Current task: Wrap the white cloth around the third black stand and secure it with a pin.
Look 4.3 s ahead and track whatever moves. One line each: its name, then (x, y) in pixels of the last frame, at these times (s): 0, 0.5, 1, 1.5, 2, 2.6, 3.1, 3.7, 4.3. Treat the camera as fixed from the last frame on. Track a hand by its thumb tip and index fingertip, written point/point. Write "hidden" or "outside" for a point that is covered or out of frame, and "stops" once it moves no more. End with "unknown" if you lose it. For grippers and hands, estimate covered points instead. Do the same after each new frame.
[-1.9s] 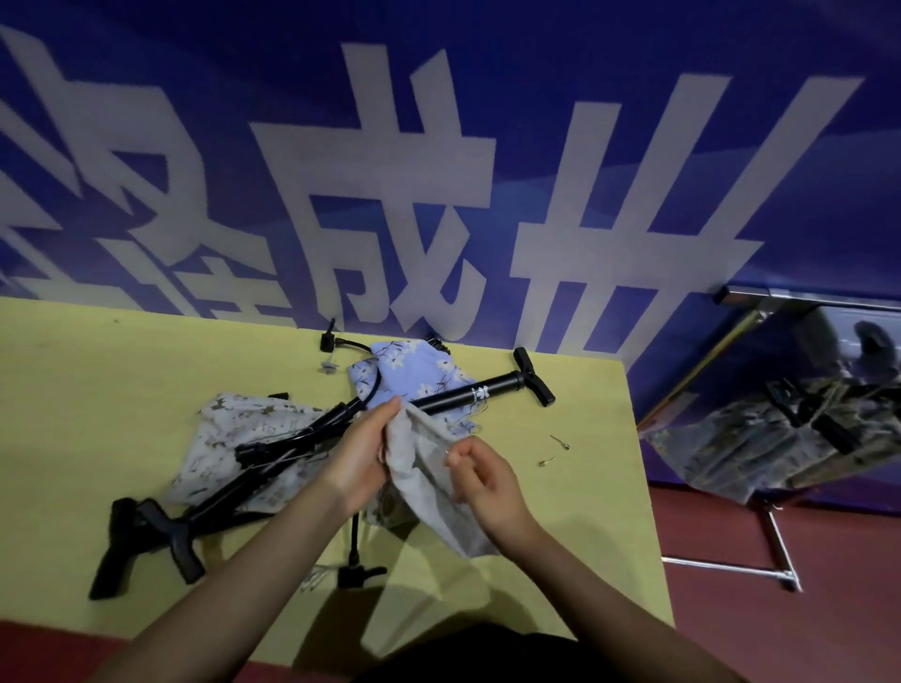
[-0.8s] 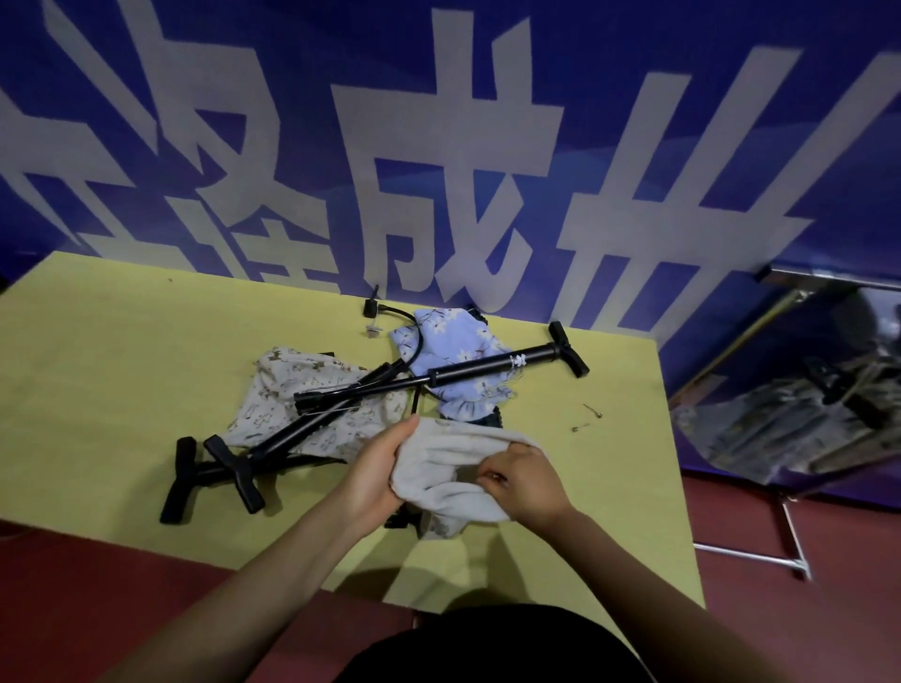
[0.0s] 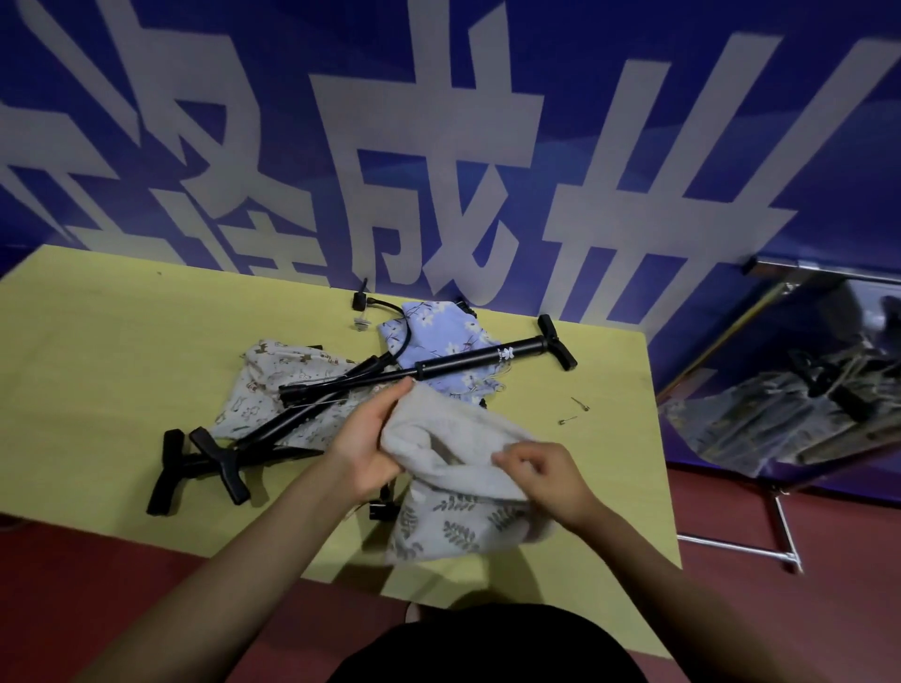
white leaf-print drawstring cloth bag: (458, 482) (477, 498) (483, 485) stops
black hand pump with white logo: (429, 368) (429, 368) (429, 368) (433, 367) (475, 361) (482, 344) (459, 357) (476, 328) (478, 319)
left hand: (417, 389)/(444, 406) (387, 436)/(393, 435) (360, 353)/(346, 353) (357, 377)/(354, 377) (372, 353)/(347, 366) (308, 347)/(318, 341) (319, 337)/(329, 327) (384, 371)/(390, 385) (382, 339)/(376, 354)
right hand: (496, 450)/(520, 475) (508, 459)/(508, 467) (508, 376)/(511, 388) (487, 342)/(482, 348) (541, 335)/(542, 344) (562, 308)/(567, 320) (522, 327)/(527, 340) (530, 256)/(538, 273) (533, 254)/(538, 272)

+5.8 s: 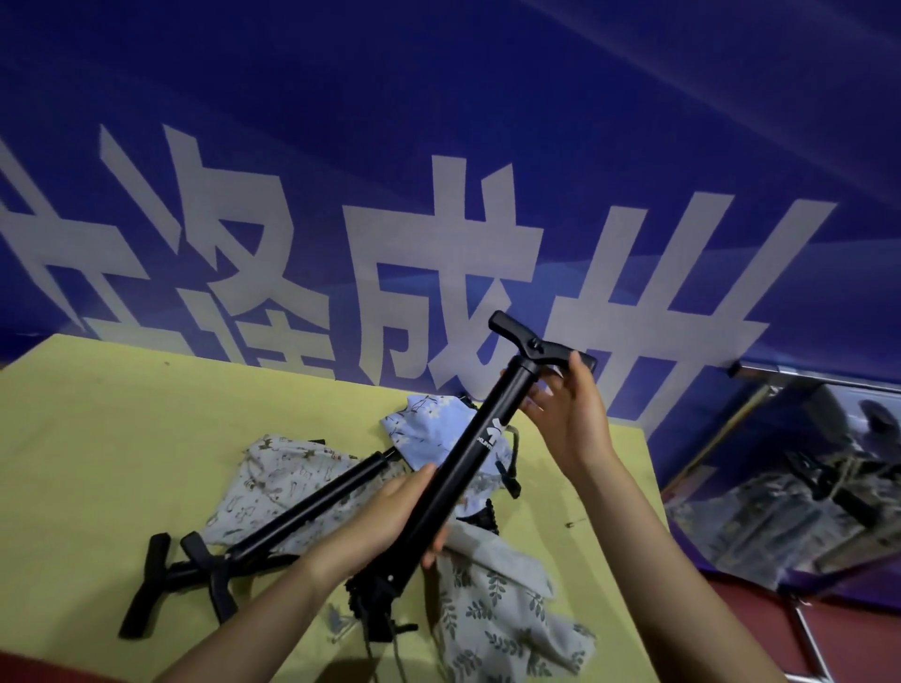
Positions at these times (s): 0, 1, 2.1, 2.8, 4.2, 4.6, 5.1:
black hand pump with white logo: (453, 476) (425, 505) (389, 570) (393, 545) (392, 595) (392, 546) (379, 484)
left hand: (436, 459)/(462, 505) (447, 411)/(466, 440) (444, 502)/(465, 485) (447, 486)/(465, 479) (448, 515)/(462, 509) (432, 467)/(443, 459) (354, 400)/(368, 402)
right hand: (565, 356)/(530, 353) (555, 359)/(514, 372) (489, 404)/(479, 419) (512, 413)/(507, 436) (493, 468)/(497, 492) (538, 442)/(514, 458) (489, 535)/(476, 578)

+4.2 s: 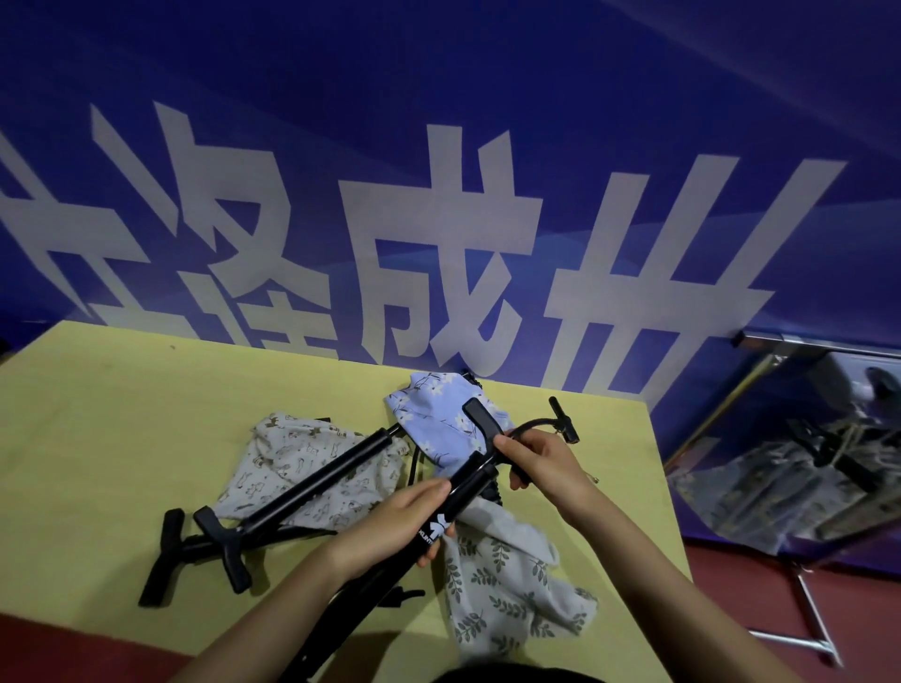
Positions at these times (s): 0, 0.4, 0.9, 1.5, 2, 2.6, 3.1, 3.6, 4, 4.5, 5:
white leaf-print drawstring cloth bag: (507, 580) (507, 580) (507, 580) (507, 580) (507, 580) (507, 580) (507, 580) (595, 563) (576, 561) (620, 537) (666, 528)
black hand pump with white logo: (397, 560) (396, 515) (383, 456) (400, 466) (445, 490) (497, 469) (621, 477) (624, 460) (585, 447) (595, 408) (544, 456)
left hand: (450, 484)/(465, 480) (433, 438)/(445, 430) (355, 375)/(369, 377) (366, 381)/(406, 403) (407, 403)/(451, 420) (460, 402)/(488, 398) (480, 461)/(484, 470) (506, 542)/(489, 573) (458, 516)/(449, 528) (504, 503)/(504, 503) (477, 436)/(485, 450)
right hand: (494, 439)/(498, 462) (539, 413)/(516, 430) (491, 504)/(480, 545) (479, 497)/(458, 494) (453, 467)/(417, 499) (485, 485)/(492, 499) (603, 485)/(603, 499) (611, 474)/(612, 488) (573, 464)/(573, 472) (577, 419)/(571, 433) (517, 484)/(510, 467)

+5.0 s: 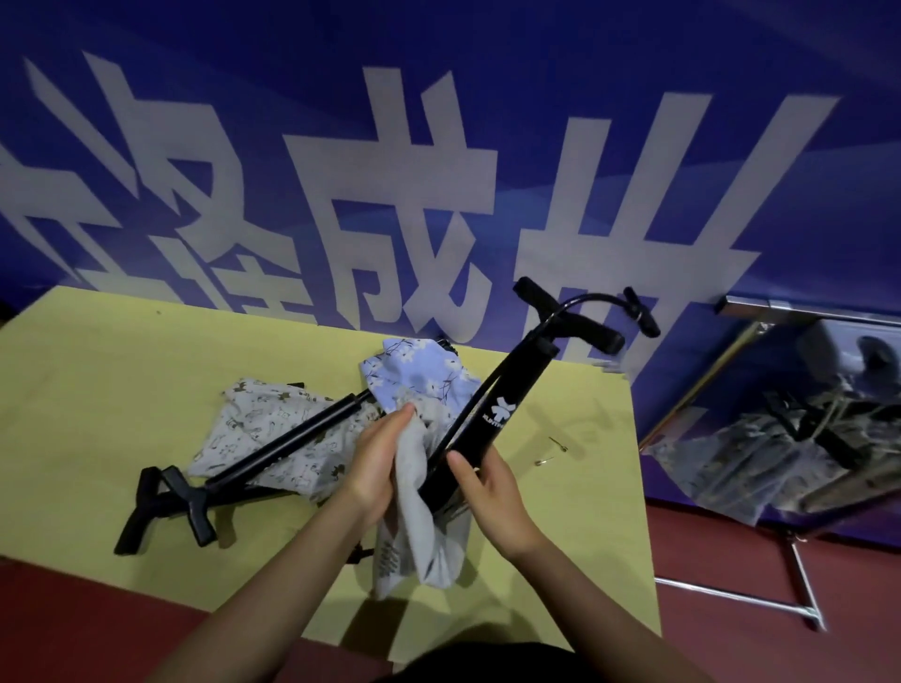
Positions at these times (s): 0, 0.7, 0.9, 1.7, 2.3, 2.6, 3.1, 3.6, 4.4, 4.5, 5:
white leaf-print drawstring cloth bag: (422, 521) (394, 510) (384, 492) (374, 434) (389, 460) (401, 468) (409, 457) (414, 438) (416, 416) (417, 419) (408, 425)
black hand pump with white logo: (486, 425) (405, 405) (403, 393) (366, 374) (371, 413) (392, 424) (409, 420) (430, 406) (458, 380) (456, 382) (444, 399)
left hand: (414, 404)/(428, 418) (381, 358)/(403, 362) (391, 360)/(402, 362) (362, 346)/(354, 344) (381, 382)/(362, 357) (412, 409)/(391, 393) (428, 409)/(409, 396) (424, 371)/(431, 392) (384, 341)/(393, 351) (382, 334)/(387, 355) (387, 307)/(408, 290)
right hand: (455, 453)/(451, 436) (387, 411)/(381, 414) (393, 402)/(394, 427) (433, 438)/(429, 458) (442, 412)/(442, 419) (442, 398)/(449, 412) (456, 360)/(460, 380) (470, 363)/(447, 363) (509, 336)/(485, 341) (506, 338)/(482, 345) (484, 341)/(463, 352)

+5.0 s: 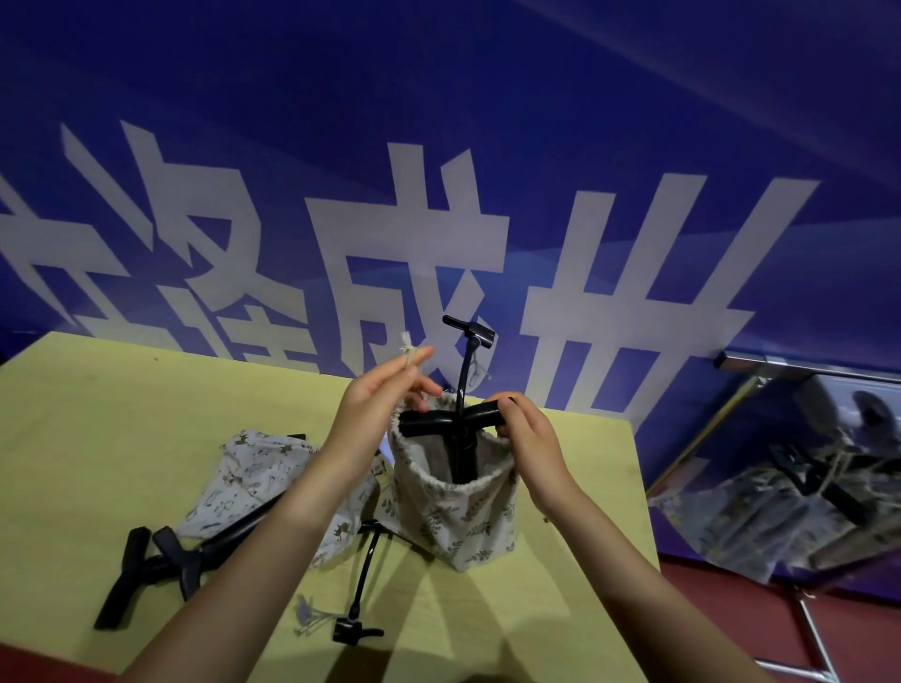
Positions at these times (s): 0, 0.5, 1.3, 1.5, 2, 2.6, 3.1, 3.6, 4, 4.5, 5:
white leaf-print drawstring cloth bag: (455, 497) (453, 505) (465, 507) (469, 504) (479, 537) (460, 560) (448, 582) (439, 601) (428, 548) (439, 534) (538, 539)
black hand pump with white logo: (463, 458) (456, 449) (455, 454) (464, 447) (478, 458) (461, 468) (473, 481) (462, 506) (448, 486) (471, 473) (545, 490)
left hand: (412, 367)/(432, 350) (428, 413)/(437, 395) (426, 414)/(429, 398) (436, 424)/(444, 405) (449, 442)/(467, 423) (415, 402)/(443, 398) (411, 420)/(436, 393) (441, 438)/(470, 419) (440, 421)/(469, 400) (474, 423)/(502, 417) (525, 443)/(536, 432)
right hand: (502, 398)/(482, 409) (486, 402)/(471, 403) (534, 445)/(545, 476) (558, 409)/(547, 426) (523, 388)/(513, 392) (462, 467)/(469, 431) (474, 475)/(495, 450) (461, 492)/(476, 465) (471, 427)/(454, 423) (508, 415)/(507, 437) (585, 420)/(581, 431)

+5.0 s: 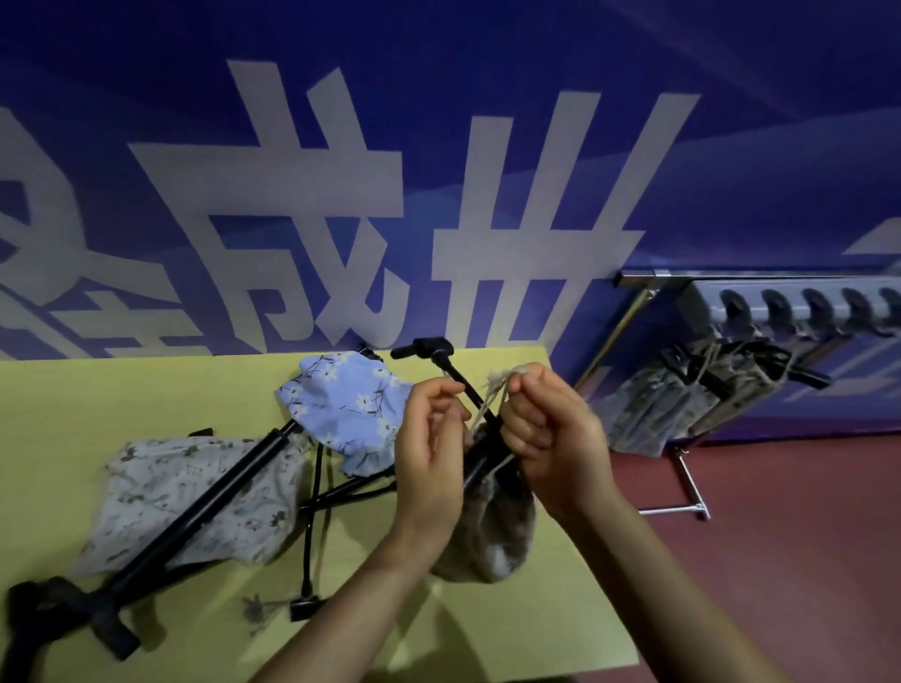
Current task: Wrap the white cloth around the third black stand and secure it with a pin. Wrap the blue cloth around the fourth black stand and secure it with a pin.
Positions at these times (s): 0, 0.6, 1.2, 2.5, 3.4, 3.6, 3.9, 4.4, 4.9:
white leaf-print drawstring cloth bag: (490, 524) (636, 431) (738, 458) (790, 437) (744, 423) (737, 406) stops
black hand pump with white logo: (486, 458) (731, 393) (888, 392) (894, 392) (810, 374) (820, 376) (820, 376) (820, 376) hidden
left hand: (457, 406)/(467, 393) (709, 336)/(724, 318) outside/(862, 351) (897, 349)/outside (840, 336)/(826, 338) (832, 330)/(831, 334) (722, 321)/(745, 329) (471, 429)/(479, 431) (278, 511)/(286, 513)
right hand: (514, 375)/(512, 387) (766, 325)/(776, 340) outside outside (851, 334)/(837, 336) (881, 320)/(869, 321) (784, 326)/(791, 337) (549, 415)/(558, 426) (401, 469)/(403, 478)

